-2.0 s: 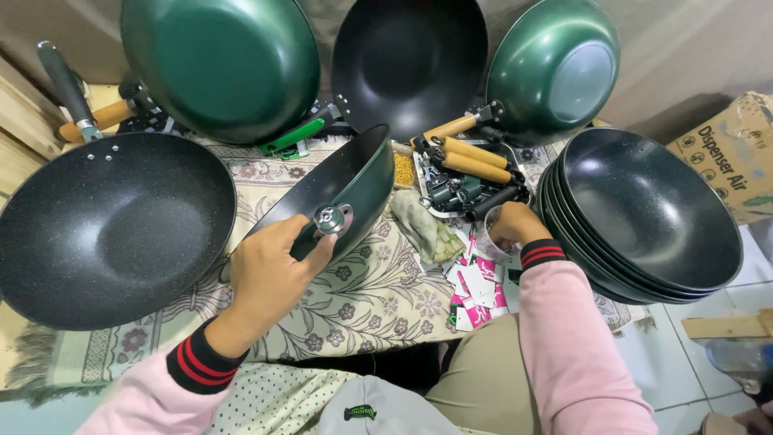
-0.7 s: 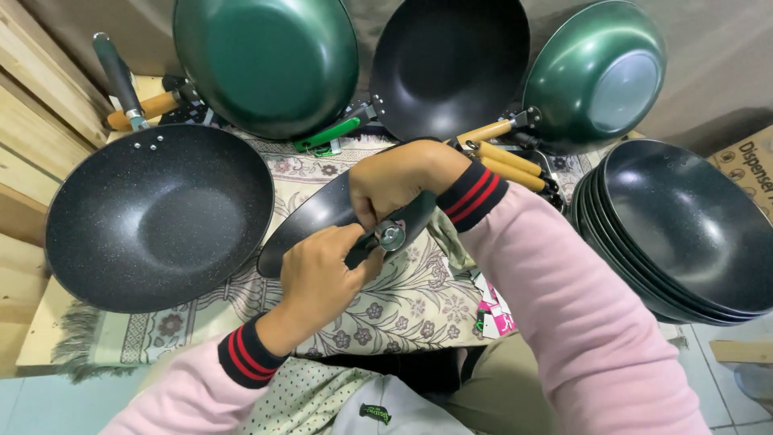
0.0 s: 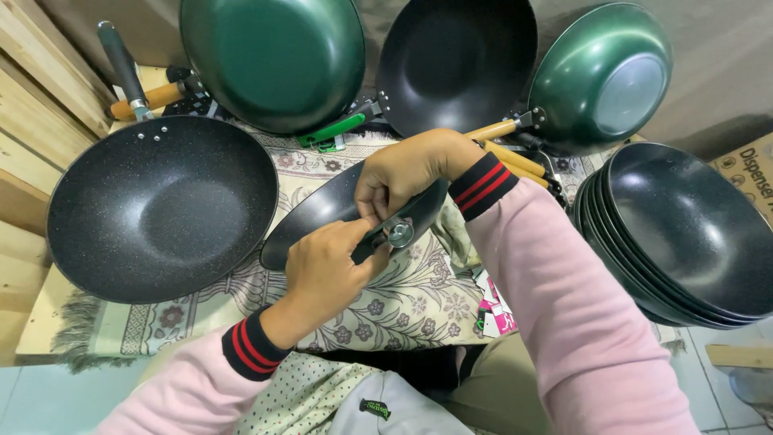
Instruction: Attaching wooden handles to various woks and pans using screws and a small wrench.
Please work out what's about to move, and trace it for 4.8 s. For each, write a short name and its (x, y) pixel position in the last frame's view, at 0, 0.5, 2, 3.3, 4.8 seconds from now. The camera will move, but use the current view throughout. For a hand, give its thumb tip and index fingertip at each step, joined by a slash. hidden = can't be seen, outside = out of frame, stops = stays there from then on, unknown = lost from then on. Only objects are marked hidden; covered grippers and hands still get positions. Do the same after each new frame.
green wok with black speckled interior and metal handle bracket: (344, 210) (344, 211) (355, 202) (384, 184) (380, 184)
left hand: (387, 241)/(368, 255) (390, 241)/(373, 253) (382, 238)/(369, 255) (384, 221)/(376, 253) (383, 218)/(372, 254)
right hand: (392, 227)/(375, 233) (392, 229)/(377, 237) (413, 217)/(362, 202) (544, 216)/(541, 218) (542, 238)/(546, 238)

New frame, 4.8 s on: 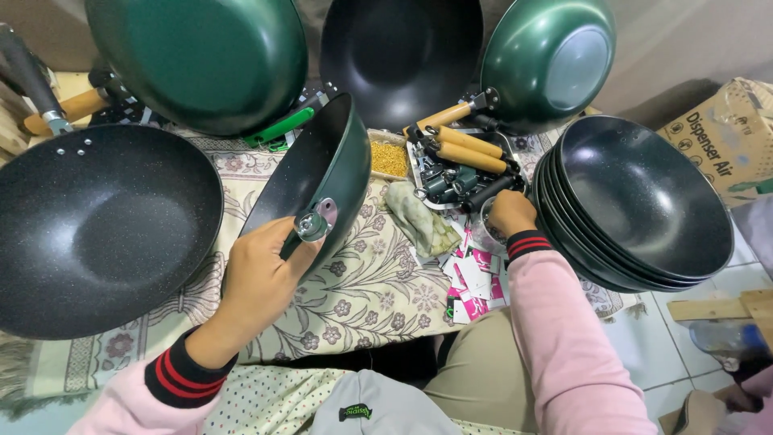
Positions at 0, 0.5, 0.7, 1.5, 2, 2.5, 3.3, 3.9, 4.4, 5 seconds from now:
green wok with black speckled interior and metal handle bracket: (314, 184) (302, 187) (300, 189) (300, 189) (297, 192) (294, 192) (292, 191) (293, 191) (287, 179) (289, 183)
left hand: (320, 219)/(314, 256) (314, 223)/(315, 247) (314, 224)/(316, 245) (315, 224)/(317, 242) (314, 226)/(318, 248) (310, 228)/(317, 240) (310, 232)/(317, 236) (311, 233)/(322, 233) (310, 234)/(312, 221) (318, 243)/(315, 224)
right hand: (497, 220)/(500, 219) (493, 227)/(494, 228) (491, 228)/(493, 232) (490, 220)/(495, 225) (486, 221)/(494, 221) (493, 219)/(492, 226) (384, 219)/(388, 215) (332, 233)/(333, 227) (330, 229)/(333, 222) (337, 225)/(342, 222)

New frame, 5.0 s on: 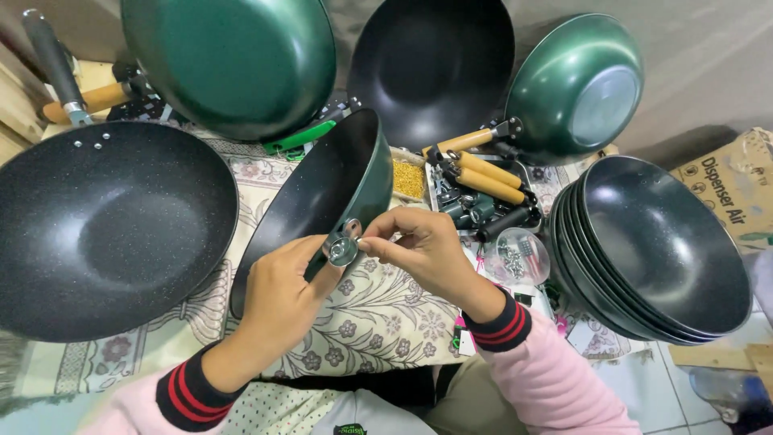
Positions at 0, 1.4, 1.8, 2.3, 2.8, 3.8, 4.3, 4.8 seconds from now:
left hand: (345, 265)/(342, 243) (337, 249)/(347, 251) (341, 252)/(347, 251) (340, 251)/(345, 258) (340, 247)/(344, 257) (336, 248)/(345, 251) (343, 249)/(349, 257) (341, 255)/(351, 258)
right hand: (365, 247)/(370, 244) (361, 249)/(363, 243) (360, 244)/(359, 248) (362, 241)/(356, 248) (361, 244)/(361, 248) (364, 255)/(359, 251) (369, 245)/(352, 247) (360, 256)/(362, 250)

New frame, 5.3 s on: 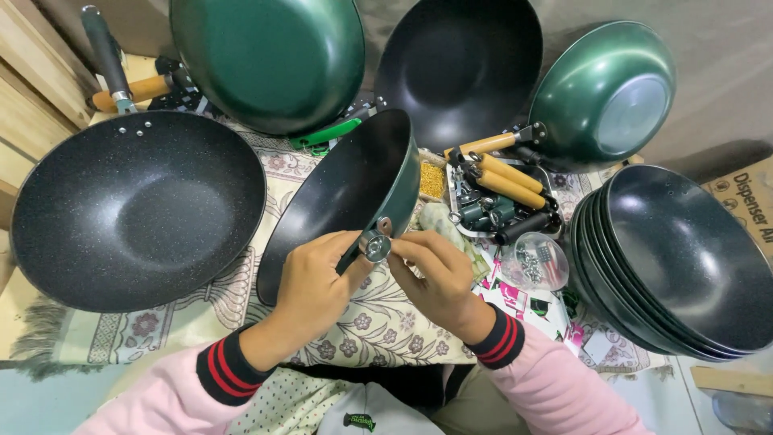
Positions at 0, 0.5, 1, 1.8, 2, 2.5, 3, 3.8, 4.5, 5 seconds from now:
green wok with black speckled interior and metal handle bracket: (347, 197) (345, 196) (344, 194) (347, 198) (347, 199) (345, 201) (344, 203) (350, 216) stops
left hand: (373, 245)/(377, 250) (370, 236)/(376, 250) (368, 233)/(372, 248) (369, 237)/(375, 245) (370, 237)/(372, 254) (372, 239)/(374, 259) (361, 231)/(364, 249) (360, 258)/(374, 253) (369, 247)/(370, 243) (370, 252)/(368, 257)
right hand: (391, 240)/(385, 242) (381, 248)/(389, 242) (388, 237)/(385, 240) (387, 239)/(378, 242) (388, 239)/(382, 248) (379, 250)/(390, 257) (404, 230)/(400, 234) (385, 264)/(377, 256) (389, 255)/(388, 244) (385, 256)/(384, 240)

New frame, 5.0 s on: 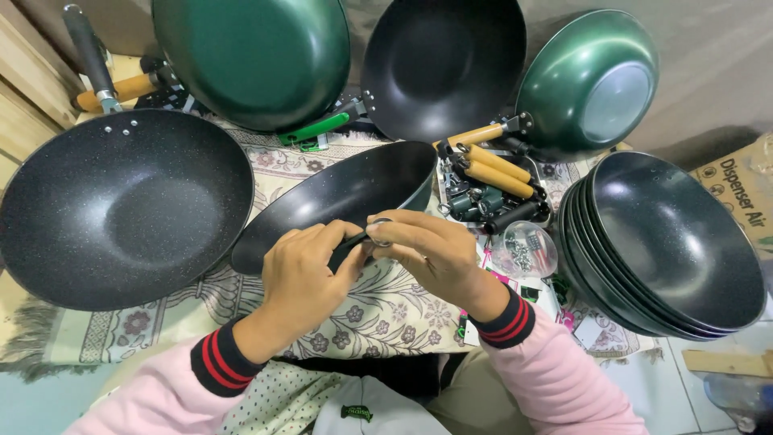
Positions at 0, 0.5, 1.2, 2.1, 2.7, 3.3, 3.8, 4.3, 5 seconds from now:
green wok with black speckled interior and metal handle bracket: (338, 203) (336, 194) (334, 194) (336, 194) (335, 191) (349, 215) (358, 217) (355, 219) (348, 220)
left hand: (360, 242)/(358, 246) (350, 221)/(342, 234) (352, 226)/(345, 234) (354, 228)/(347, 236) (354, 225)/(349, 236) (389, 283)/(399, 260) (393, 307)/(421, 278) (410, 303)/(428, 280) (514, 245)/(515, 244)
right hand: (375, 244)/(372, 228) (372, 233)/(368, 228) (375, 227)/(374, 229) (375, 226)/(373, 231) (373, 227)/(377, 228) (435, 198)/(446, 211) (448, 202)/(459, 212) (447, 208)/(454, 217) (527, 229)/(525, 232)

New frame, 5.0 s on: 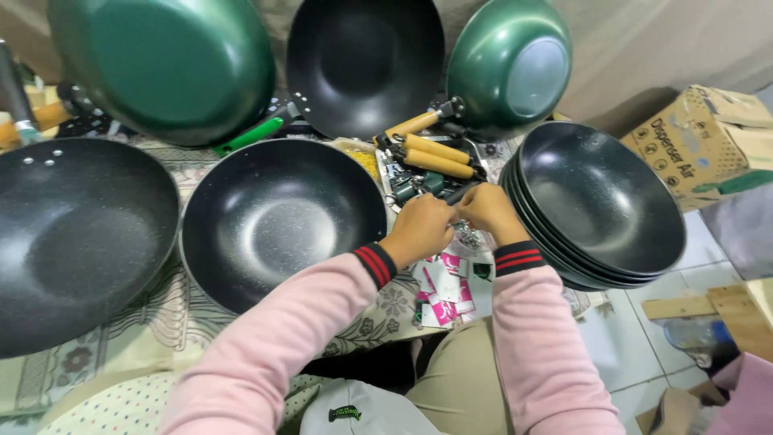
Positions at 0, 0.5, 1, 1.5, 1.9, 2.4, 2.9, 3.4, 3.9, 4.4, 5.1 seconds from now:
left hand: (448, 225)/(450, 224) (459, 221)/(454, 225) (458, 222)/(454, 225) (405, 195)/(409, 193) (354, 201)/(362, 206) (362, 215)/(365, 216) (369, 227)/(372, 229) (373, 230)/(374, 230) (370, 240)/(373, 226) (452, 212)/(457, 211) (462, 233)/(452, 236)
right hand: (465, 209)/(464, 212) (476, 211)/(477, 217) (473, 210)/(471, 216) (432, 197)/(434, 193) (362, 206)/(364, 197) (375, 207)/(376, 197) (388, 214)/(392, 220) (388, 213)/(392, 222) (392, 210)/(400, 225) (467, 205)/(467, 210) (477, 212)/(475, 213)

